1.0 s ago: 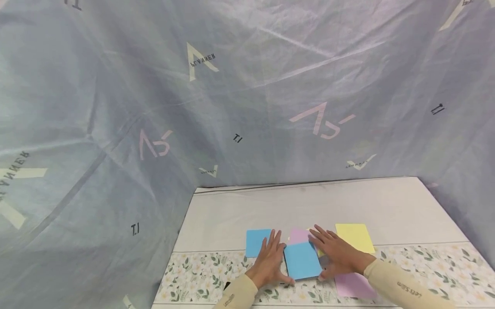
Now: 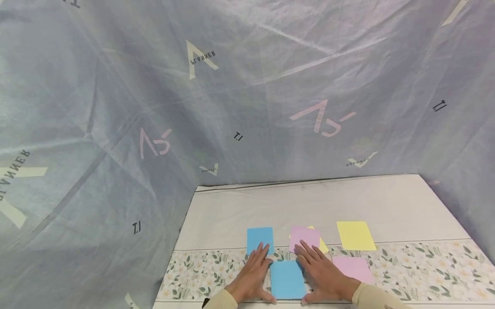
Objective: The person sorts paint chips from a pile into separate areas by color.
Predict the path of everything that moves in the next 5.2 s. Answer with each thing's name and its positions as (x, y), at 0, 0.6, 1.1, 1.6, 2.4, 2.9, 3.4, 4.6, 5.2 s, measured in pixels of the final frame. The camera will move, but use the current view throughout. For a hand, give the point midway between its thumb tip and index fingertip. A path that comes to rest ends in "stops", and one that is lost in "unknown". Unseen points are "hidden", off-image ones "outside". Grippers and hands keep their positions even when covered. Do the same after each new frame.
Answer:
blue square paint chip: (288, 280) (284, 280) (284, 280) (283, 279) (283, 280) (283, 279) (283, 277) (273, 264) (267, 253)
left hand: (277, 281) (273, 281) (272, 280) (269, 279) (272, 279) (272, 279) (272, 279) (263, 267) (256, 256)
right hand: (297, 278) (294, 278) (294, 280) (297, 279) (294, 277) (293, 277) (292, 273) (283, 260) (277, 252)

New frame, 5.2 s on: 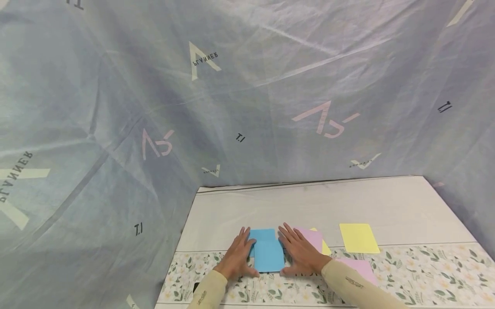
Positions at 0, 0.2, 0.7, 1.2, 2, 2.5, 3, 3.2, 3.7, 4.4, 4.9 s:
blue square paint chip: (269, 255) (267, 251) (261, 244) (260, 242) stops
left hand: (258, 257) (257, 254) (253, 248) (251, 245) (251, 245) (239, 246) (231, 243) (238, 235) (275, 236) (299, 242) (300, 242)
right hand: (279, 254) (278, 252) (273, 245) (272, 243) (273, 244) (283, 242) (308, 240) (316, 242) (320, 245) stops

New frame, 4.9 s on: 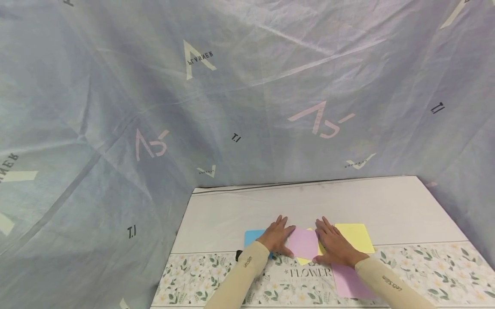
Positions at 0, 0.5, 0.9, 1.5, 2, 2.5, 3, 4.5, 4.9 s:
pink square paint chip: (303, 244) (303, 242) (302, 241) (301, 241) (304, 242) (312, 246) (322, 251) (346, 269) (351, 272)
left hand: (296, 242) (295, 242) (294, 242) (294, 243) (295, 244) (301, 248) (310, 254) (332, 270) (336, 274)

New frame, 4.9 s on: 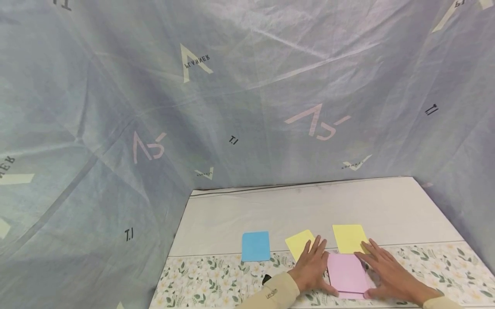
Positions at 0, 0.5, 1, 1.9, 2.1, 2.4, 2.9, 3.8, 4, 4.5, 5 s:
left hand: (334, 275) (336, 278) (337, 279) (331, 270) (320, 259) (305, 252) (297, 248) stops
right hand: (360, 274) (363, 277) (364, 279) (374, 268) (384, 263) (395, 253) (349, 235) (318, 243) stops

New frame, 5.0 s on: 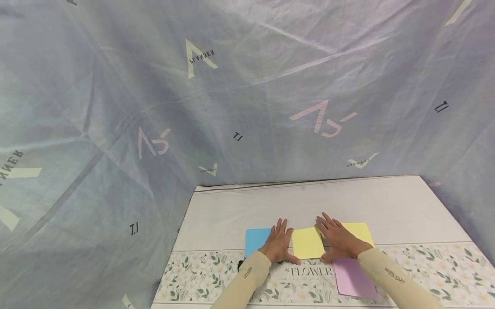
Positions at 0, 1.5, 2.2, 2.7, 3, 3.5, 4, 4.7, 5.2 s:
yellow square paint chip: (308, 243) (316, 242) (328, 240) (339, 239) (343, 238) (347, 237) (352, 237) (356, 235) (357, 234)
left hand: (298, 246) (305, 243) (316, 241) (326, 241) (330, 240) unknown
right hand: (319, 241) (327, 242) (338, 241) (350, 241) (354, 241) (358, 239) (362, 240) (367, 239) (367, 239)

